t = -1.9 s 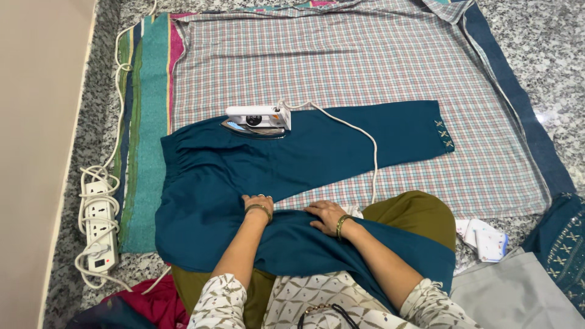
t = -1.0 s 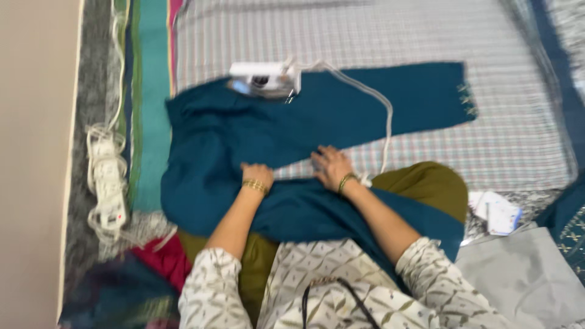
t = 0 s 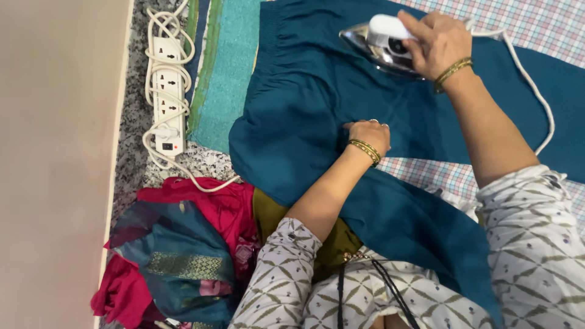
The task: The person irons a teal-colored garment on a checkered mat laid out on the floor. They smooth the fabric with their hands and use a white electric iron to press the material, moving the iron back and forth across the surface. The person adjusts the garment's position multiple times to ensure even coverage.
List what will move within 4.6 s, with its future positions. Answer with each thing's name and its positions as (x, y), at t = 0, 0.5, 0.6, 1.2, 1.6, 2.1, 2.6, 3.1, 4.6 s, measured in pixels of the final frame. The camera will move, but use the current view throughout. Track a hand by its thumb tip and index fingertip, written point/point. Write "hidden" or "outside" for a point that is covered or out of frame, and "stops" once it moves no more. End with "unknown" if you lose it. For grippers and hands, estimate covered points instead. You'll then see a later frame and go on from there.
white electric iron: (395, 44) (380, 23) (378, 21) (338, 7) (381, 31) (441, 64) (415, 84) (331, 45) (414, 107)
teal trousers: (356, 114) (350, 118) (350, 118) (354, 120) (346, 113) (352, 112) (346, 116) (343, 117) (353, 121)
left hand: (387, 146)/(379, 130) (370, 91)/(361, 68) (340, 60)/(327, 40) (260, 40)/(257, 45) (269, 65)/(243, 58) (255, 62)/(237, 55) (239, 40)/(231, 39) (244, 46)/(236, 43) (359, 144)/(359, 144)
right hand: (411, 42)/(406, 20) (392, 21)/outside (389, 18)/outside outside unknown

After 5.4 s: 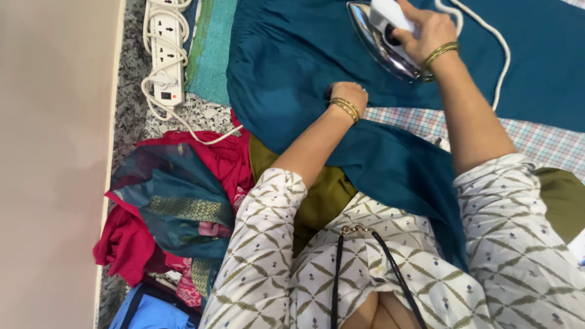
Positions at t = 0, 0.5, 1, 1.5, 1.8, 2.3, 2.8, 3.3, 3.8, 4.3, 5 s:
white electric iron: (393, 33) (420, 59) (356, 51) (327, 9) (361, 16) (393, 55) (348, 62) (305, 33) (382, 81) (335, 27) (382, 79)
teal trousers: (347, 73) (347, 69) (350, 88) (343, 65) (343, 71) (342, 73) (346, 92) (352, 88) (327, 74) (351, 72) (332, 71)
left hand: (356, 101)/(354, 99) (357, 101)/(352, 100) (379, 133)/(379, 131) (359, 89)/(357, 90) (293, 64)/(292, 63) (279, 72)/(269, 69) (266, 40)/(254, 29) (245, 28)/(234, 10) (275, 39)/(276, 28) (276, 31)/(282, 27) (303, 42)/(308, 42)
right hand: (399, 33)/(404, 5) (430, 62)/(433, 33) (360, 54)/(357, 24) outside (366, 13)/outside (397, 56)/(395, 30) (349, 61)/(346, 37) (300, 34)/(299, 8) (380, 84)/(378, 61) (332, 27)/(333, 0) (384, 83)/(386, 57)

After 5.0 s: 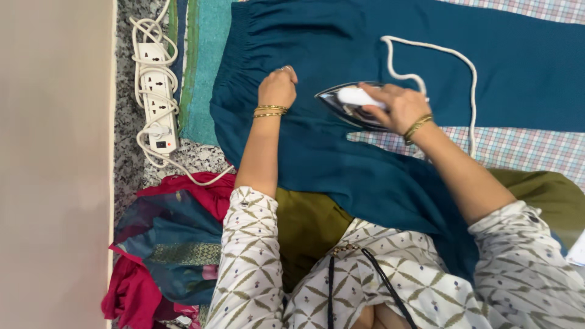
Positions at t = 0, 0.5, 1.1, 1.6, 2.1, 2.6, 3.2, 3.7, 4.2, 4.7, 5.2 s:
white electric iron: (362, 104) (349, 42) (345, 46) (394, 17) (308, 7) (408, 34) (432, 81) (366, 92) (451, 99) (409, 117) (396, 109)
teal trousers: (315, 102) (339, 97) (335, 93) (333, 92) (330, 96) (333, 88) (341, 91) (349, 95) stops
left hand: (286, 80)/(292, 79) (294, 89)/(294, 89) (293, 86)/(292, 88) (291, 89)/(291, 90) (289, 87)/(289, 88) (294, 88)/(289, 83) (301, 89)/(295, 80) (304, 71)/(301, 63) (322, 105)/(313, 99) (321, 84)/(313, 75) (348, 69)/(345, 51)
right hand: (365, 108)/(362, 85) (348, 38)/(349, 12) (347, 44)/(349, 19) (399, 10)/outside outside (411, 23)/(422, 1) (435, 78)/(444, 54) (359, 94)/(362, 71) (456, 98)/(461, 83) (408, 117)/(415, 110) (392, 104)/(406, 101)

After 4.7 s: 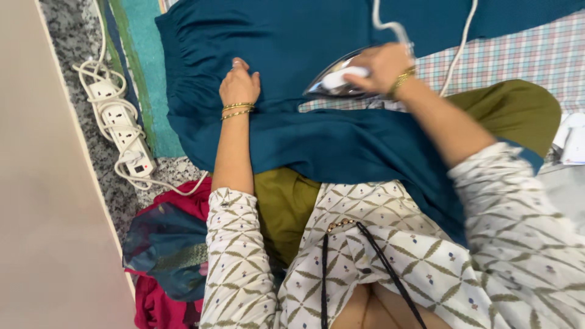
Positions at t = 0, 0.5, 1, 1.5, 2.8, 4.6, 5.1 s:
white electric iron: (349, 77) (332, 73) (451, 27) (436, 19) outside hidden hidden
left hand: (255, 73)/(244, 68) (271, 50)/(260, 34) (326, 64)/(310, 34) (323, 61)/(298, 34) (322, 56)/(303, 29) (318, 62)/(301, 33) (319, 62)/(301, 34)
right hand: (347, 78)/(354, 66) (323, 71)/(339, 61) (454, 11)/(469, 15) (433, 12)/(449, 2) outside unknown

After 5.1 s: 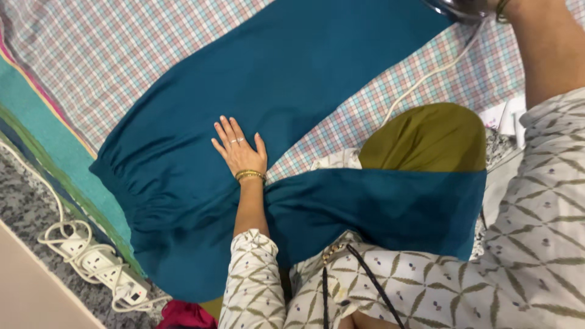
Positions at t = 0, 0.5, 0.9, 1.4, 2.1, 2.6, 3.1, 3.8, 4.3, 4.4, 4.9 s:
white electric iron: hidden hidden (370, 86) (316, 128) (440, 38) (545, 4) (552, 16) (552, 16) (552, 16) hidden hidden
teal trousers: (239, 164) (239, 164) (239, 164) (239, 164) (239, 164) (239, 164) (230, 130) (236, 129) (226, 156) (226, 156) (220, 153)
left hand: (257, 134)/(229, 118) (259, 129)/(228, 111) (275, 149)/(243, 113) (247, 177)/(220, 139) (252, 169)/(227, 135) (259, 160)/(229, 133) (246, 140)/(244, 134) (255, 143)/(253, 139) (204, 205)/(179, 194) (178, 229)/(145, 231) (141, 255)/(148, 240)

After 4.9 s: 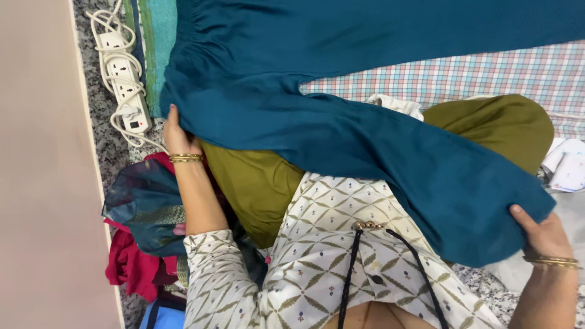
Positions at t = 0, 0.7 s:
teal trousers: (288, 57) (321, 36)
left hand: (171, 105)/(180, 98) (140, 18)/(149, 15)
right hand: (518, 205)/(517, 195) (558, 102)/outside

